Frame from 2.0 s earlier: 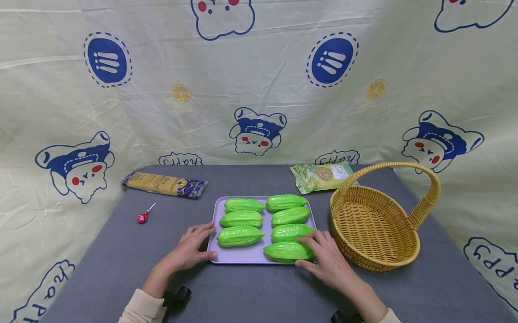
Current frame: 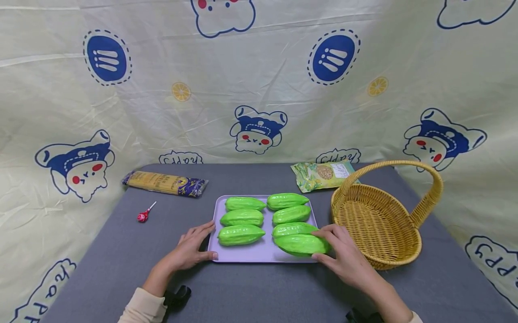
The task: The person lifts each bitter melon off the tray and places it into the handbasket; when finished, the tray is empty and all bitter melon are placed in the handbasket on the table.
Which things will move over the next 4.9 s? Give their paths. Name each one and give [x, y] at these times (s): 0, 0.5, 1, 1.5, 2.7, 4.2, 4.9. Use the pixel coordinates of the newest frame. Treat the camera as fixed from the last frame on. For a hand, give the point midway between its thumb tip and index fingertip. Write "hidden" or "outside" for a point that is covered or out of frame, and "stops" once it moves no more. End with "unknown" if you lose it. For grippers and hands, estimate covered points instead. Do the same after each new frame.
green bitter melon: [301, 245] [328, 233] [354, 223] [371, 215] [366, 203] [361, 212] [360, 209]
right hand: [320, 244] [346, 233] [372, 224] [389, 214] [378, 200] [370, 205] [371, 208]

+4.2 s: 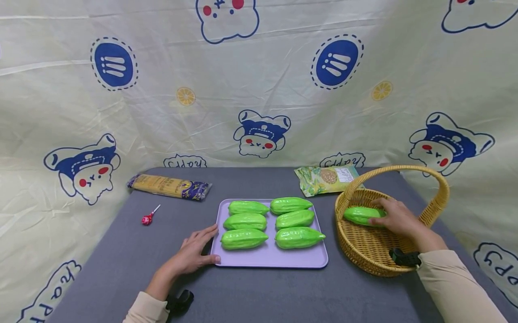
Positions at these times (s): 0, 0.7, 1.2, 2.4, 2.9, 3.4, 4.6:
right hand: [375, 210] [375, 213] [374, 211] [376, 201] [376, 199] [370, 210] [318, 238]

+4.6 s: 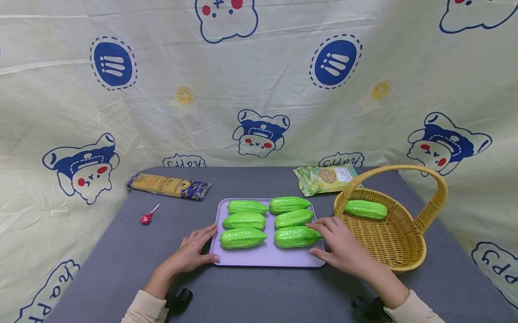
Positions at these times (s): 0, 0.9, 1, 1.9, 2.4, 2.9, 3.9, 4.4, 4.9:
green bitter melon: [298, 237] [297, 238] [297, 238] [295, 239] [295, 239] [298, 236] [335, 221] [360, 214] [369, 211]
right hand: [316, 237] [305, 234] [306, 234] [304, 235] [304, 236] [308, 234] [347, 220] [372, 214] [381, 210]

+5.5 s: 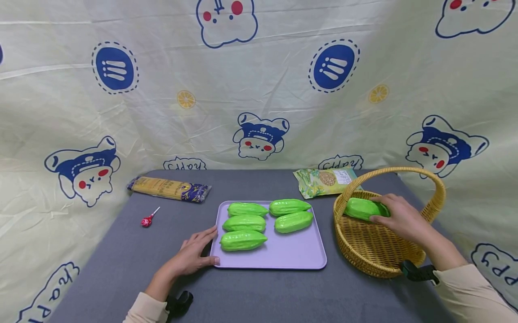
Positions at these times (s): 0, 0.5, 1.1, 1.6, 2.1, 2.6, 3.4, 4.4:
green bitter melon: [366, 210] [363, 213] [361, 218] [361, 223] stops
right hand: [375, 208] [369, 210] [368, 217] [368, 220] [367, 221] [366, 220] [366, 210] [350, 224]

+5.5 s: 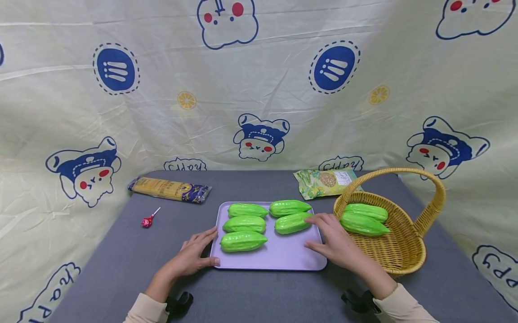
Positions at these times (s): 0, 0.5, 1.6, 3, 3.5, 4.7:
green bitter melon: [294, 223] [294, 223] [293, 224] [288, 225] [287, 228] [311, 220]
right hand: [313, 231] [306, 225] [301, 221] [299, 223] [298, 225] [324, 219]

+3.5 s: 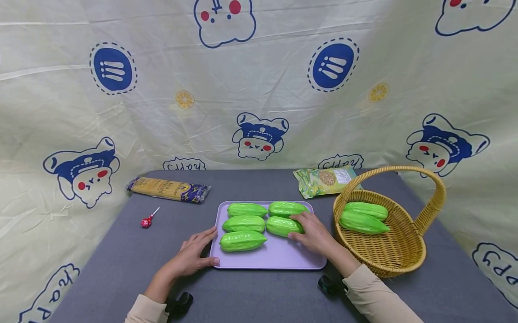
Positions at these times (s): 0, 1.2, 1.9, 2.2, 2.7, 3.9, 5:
green bitter melon: [287, 227] [311, 219] [338, 219] [350, 220] [364, 225] [364, 235] [363, 237]
right hand: [298, 225] [324, 218] [351, 219] [362, 220] [376, 225] [375, 235] [372, 238]

